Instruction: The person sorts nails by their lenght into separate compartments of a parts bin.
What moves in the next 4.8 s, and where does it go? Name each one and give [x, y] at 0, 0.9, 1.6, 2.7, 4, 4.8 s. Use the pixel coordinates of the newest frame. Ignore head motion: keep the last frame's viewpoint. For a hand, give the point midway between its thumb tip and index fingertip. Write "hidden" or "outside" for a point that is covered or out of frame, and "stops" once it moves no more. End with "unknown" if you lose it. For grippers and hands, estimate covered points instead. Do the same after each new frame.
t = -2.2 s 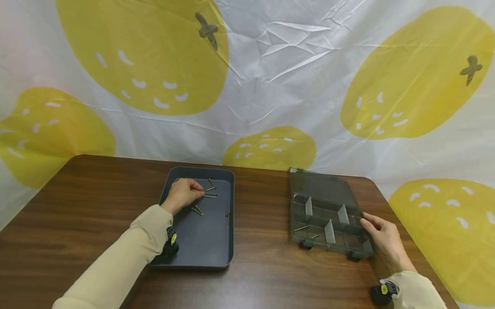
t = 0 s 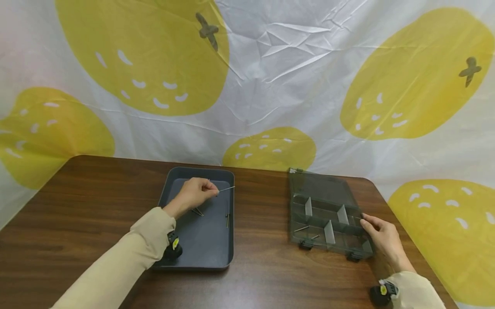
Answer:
long silver nail: [226, 189] [286, 203] [312, 216] [313, 232] [303, 233] [303, 233]
left hand: [222, 190] [277, 203] [302, 215] [308, 225] [249, 194] [214, 188]

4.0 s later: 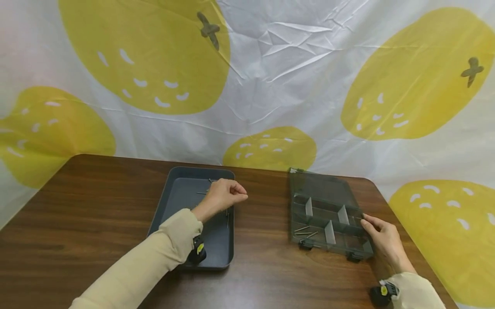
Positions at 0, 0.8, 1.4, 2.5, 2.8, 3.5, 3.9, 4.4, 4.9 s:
long silver nail: [202, 193] [202, 193] [202, 193] [211, 191] [219, 185] [256, 188] [278, 195] [297, 202] [308, 212]
left hand: [249, 194] [214, 188] [209, 189] [211, 191] [218, 186] [252, 190] [272, 196] [289, 203] [300, 212]

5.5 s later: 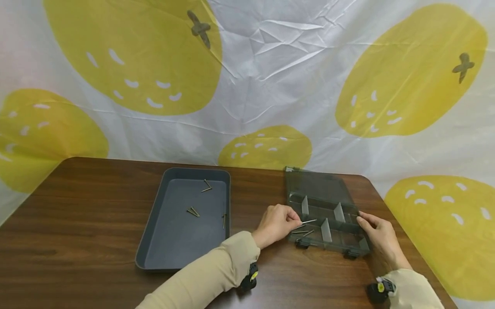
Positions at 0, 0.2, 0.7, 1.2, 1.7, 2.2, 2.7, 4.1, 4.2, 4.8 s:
long silver nail: [308, 221] [309, 222] [307, 229] [300, 228] [300, 228] [300, 228] hidden hidden hidden hidden
left hand: [300, 219] [301, 220] [301, 222] [294, 218] [258, 195] [229, 194] [226, 198] [226, 203] [225, 204] [221, 207]

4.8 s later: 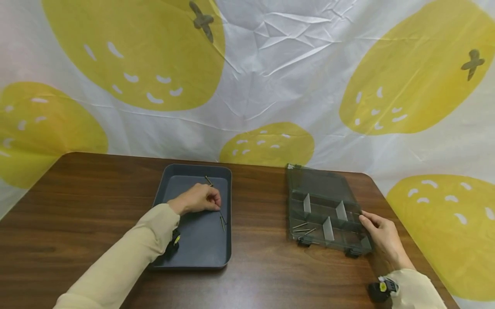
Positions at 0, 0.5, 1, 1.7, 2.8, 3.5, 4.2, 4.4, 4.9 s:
long silver nail: [223, 219] [222, 218] [223, 219] [221, 221] [217, 218] [208, 215] [208, 218] [209, 217] [213, 216]
left hand: [223, 205] [222, 207] [224, 208] [221, 210] [216, 207] [211, 203] [210, 204] [211, 205] [211, 208]

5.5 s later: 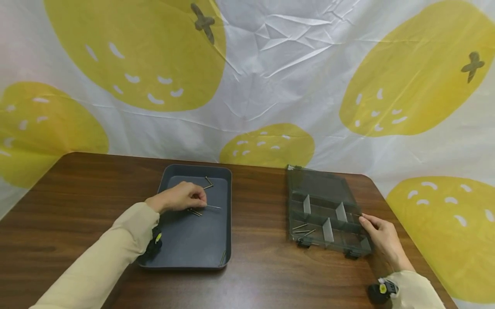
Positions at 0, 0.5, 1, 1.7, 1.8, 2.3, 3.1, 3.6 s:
long silver nail: [213, 207] [226, 193] [269, 195] [303, 208] [306, 208] [311, 219] [304, 227] hidden
left hand: [211, 202] [223, 191] [261, 194] [293, 207] [296, 209] [303, 217] [297, 216] [263, 211]

